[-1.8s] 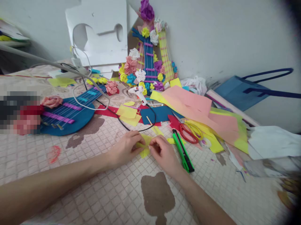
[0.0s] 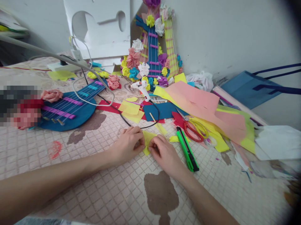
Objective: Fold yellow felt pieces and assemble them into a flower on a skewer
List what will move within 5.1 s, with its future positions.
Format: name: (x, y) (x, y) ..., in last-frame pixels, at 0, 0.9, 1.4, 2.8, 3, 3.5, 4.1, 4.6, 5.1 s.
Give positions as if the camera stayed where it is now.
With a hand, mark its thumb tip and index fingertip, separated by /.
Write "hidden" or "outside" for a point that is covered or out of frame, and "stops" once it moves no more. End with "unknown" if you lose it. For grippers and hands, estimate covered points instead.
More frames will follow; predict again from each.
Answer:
small yellow felt piece: (147, 141) (148, 143) (147, 143) (147, 153) (148, 141) (149, 145) (150, 140) stops
left hand: (141, 145)/(142, 146) (141, 142)/(143, 143) (141, 142)/(144, 140) (146, 143)/(142, 144) (140, 134)/(143, 128) (140, 145)/(142, 148) (142, 143)/(143, 147) (141, 146)/(143, 150) (143, 144)/(144, 146)
right hand: (153, 148)/(152, 150) (155, 142)/(155, 142) (156, 138)/(154, 136) (161, 148)/(153, 149) (159, 147)/(156, 145) (160, 152)/(154, 147) (158, 149)/(155, 151) (158, 150)/(156, 150) (155, 148)/(154, 149)

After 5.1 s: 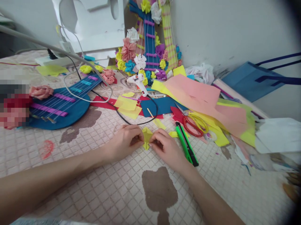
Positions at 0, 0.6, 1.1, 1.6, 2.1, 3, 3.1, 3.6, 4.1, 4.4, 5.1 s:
right hand: (153, 144)/(152, 146) (152, 143)/(151, 146) (151, 143)/(151, 145) (151, 143)/(150, 144) (151, 142)/(151, 143) (151, 141)/(151, 144) (152, 142)/(150, 142) (151, 145)/(149, 144) (151, 146)/(149, 144) (148, 144)/(149, 144) (146, 147)/(148, 143)

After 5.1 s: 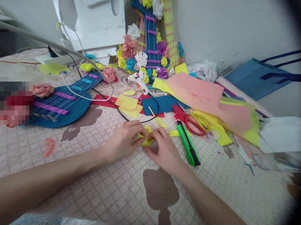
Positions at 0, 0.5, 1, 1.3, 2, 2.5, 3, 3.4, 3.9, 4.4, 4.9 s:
left hand: (141, 137)/(144, 139) (142, 142)/(143, 143) (141, 141)/(145, 139) (141, 142)/(145, 141) (144, 144)/(145, 140) (147, 142)/(146, 140) (145, 144)/(145, 137) (141, 141)/(144, 140) (140, 138)/(142, 141) (141, 138)/(143, 140) (142, 141)/(144, 141)
right hand: (147, 146)/(149, 142) (154, 142)/(151, 141) (153, 142)/(152, 143) (155, 146)/(153, 147) (154, 142)/(154, 144) (153, 142)/(153, 144) (154, 140)/(153, 139) (153, 142)/(152, 143) (153, 141)/(152, 142) (153, 141)/(150, 141) (151, 146)/(150, 143)

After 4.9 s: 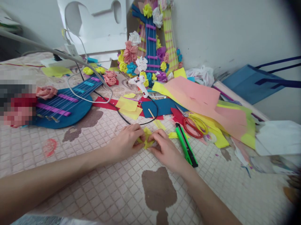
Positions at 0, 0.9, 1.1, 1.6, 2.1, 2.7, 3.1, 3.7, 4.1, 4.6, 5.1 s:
right hand: (150, 148)/(149, 144) (152, 148)/(150, 141) (155, 149)/(152, 148) (155, 148)/(153, 150) (152, 146)/(152, 148) (151, 145)/(151, 146) (152, 145)/(151, 146) (151, 144)/(151, 144) (152, 144)/(150, 146) stops

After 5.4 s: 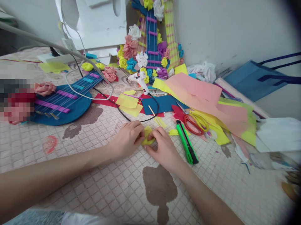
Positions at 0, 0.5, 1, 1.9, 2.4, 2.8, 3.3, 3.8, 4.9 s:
left hand: (142, 136)/(142, 138) (140, 141)/(144, 143) (143, 139)/(144, 139) (141, 138)/(143, 138) (136, 130)/(139, 134) (145, 153)/(145, 144) (142, 142)/(144, 143) (143, 146)/(145, 139) (139, 139)/(140, 141)
right hand: (148, 145)/(150, 142) (147, 145)/(149, 142) (147, 145)/(149, 141) (147, 145)/(150, 141) (156, 142)/(155, 139) (155, 145)/(151, 142) (154, 144)/(151, 140) (155, 141)/(151, 142) (155, 143)/(155, 139)

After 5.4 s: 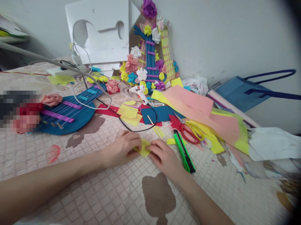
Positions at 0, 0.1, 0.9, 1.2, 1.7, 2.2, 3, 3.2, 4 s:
left hand: (137, 151)/(138, 153) (137, 152)/(139, 154) (136, 149)/(136, 151) (136, 148)/(136, 151) (138, 148)/(136, 150) (138, 147)/(136, 150) (137, 148)/(135, 150) (136, 148)/(135, 150) (136, 147)/(137, 144)
right hand: (152, 154)/(146, 152) (152, 154)/(147, 150) (151, 153)/(150, 154) (152, 153)/(151, 154) (151, 152)/(150, 154) (151, 152)/(150, 153) (151, 151)/(151, 152) (153, 151)/(151, 152) (152, 150)/(151, 148)

